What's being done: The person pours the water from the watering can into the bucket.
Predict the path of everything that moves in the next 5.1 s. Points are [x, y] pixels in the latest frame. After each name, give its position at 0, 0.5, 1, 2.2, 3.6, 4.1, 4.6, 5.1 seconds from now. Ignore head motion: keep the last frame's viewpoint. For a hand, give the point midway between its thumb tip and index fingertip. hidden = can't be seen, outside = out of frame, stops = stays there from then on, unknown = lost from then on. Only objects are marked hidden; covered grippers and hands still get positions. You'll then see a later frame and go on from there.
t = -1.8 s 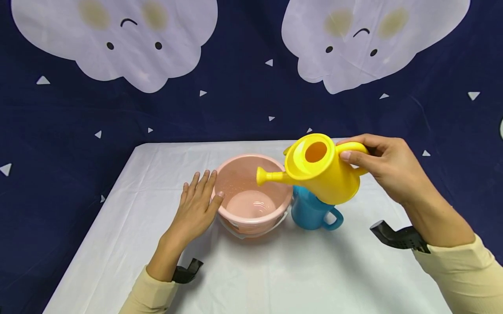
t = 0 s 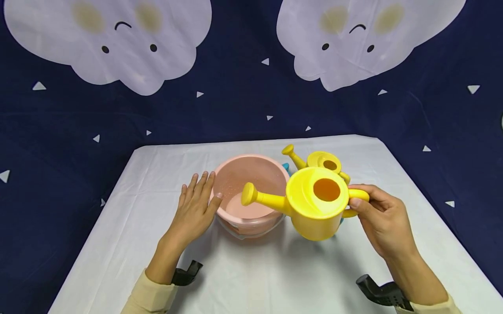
yellow watering can: [317, 202] [318, 214] [315, 227] [309, 244] [299, 254] [297, 255] stops
right hand: [349, 196] [351, 210] [347, 223] [338, 239] [325, 249] [322, 250] [325, 252] [324, 254]

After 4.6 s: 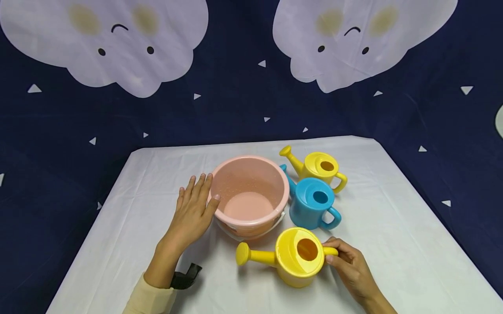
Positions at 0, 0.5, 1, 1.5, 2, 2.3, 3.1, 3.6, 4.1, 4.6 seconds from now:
right hand: [323, 252] [321, 255] [328, 244] [336, 232] [339, 220] [343, 218] [340, 214] [333, 215] stops

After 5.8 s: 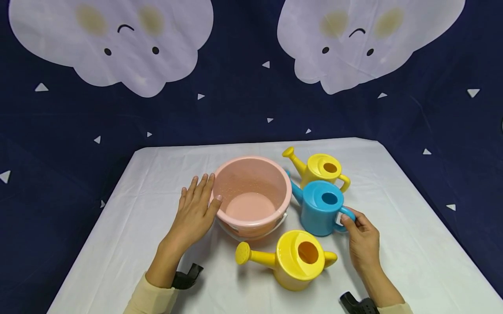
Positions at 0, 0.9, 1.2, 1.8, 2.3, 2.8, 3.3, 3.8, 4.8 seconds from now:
blue watering can: [321, 208] [327, 209] [330, 206] [340, 199] [350, 189] [348, 186] [337, 186] [327, 186] [323, 181]
right hand: [344, 212] [352, 208] [356, 204] [367, 196] [381, 187] [380, 182] [367, 180] [355, 178] [346, 167]

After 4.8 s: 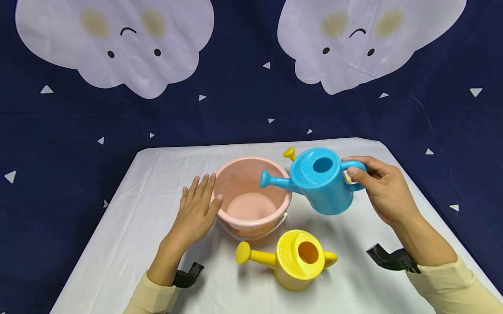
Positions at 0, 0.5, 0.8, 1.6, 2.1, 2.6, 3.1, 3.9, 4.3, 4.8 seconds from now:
right hand: [346, 167] [344, 163] [341, 160] [335, 156] [332, 154] [329, 153] stops

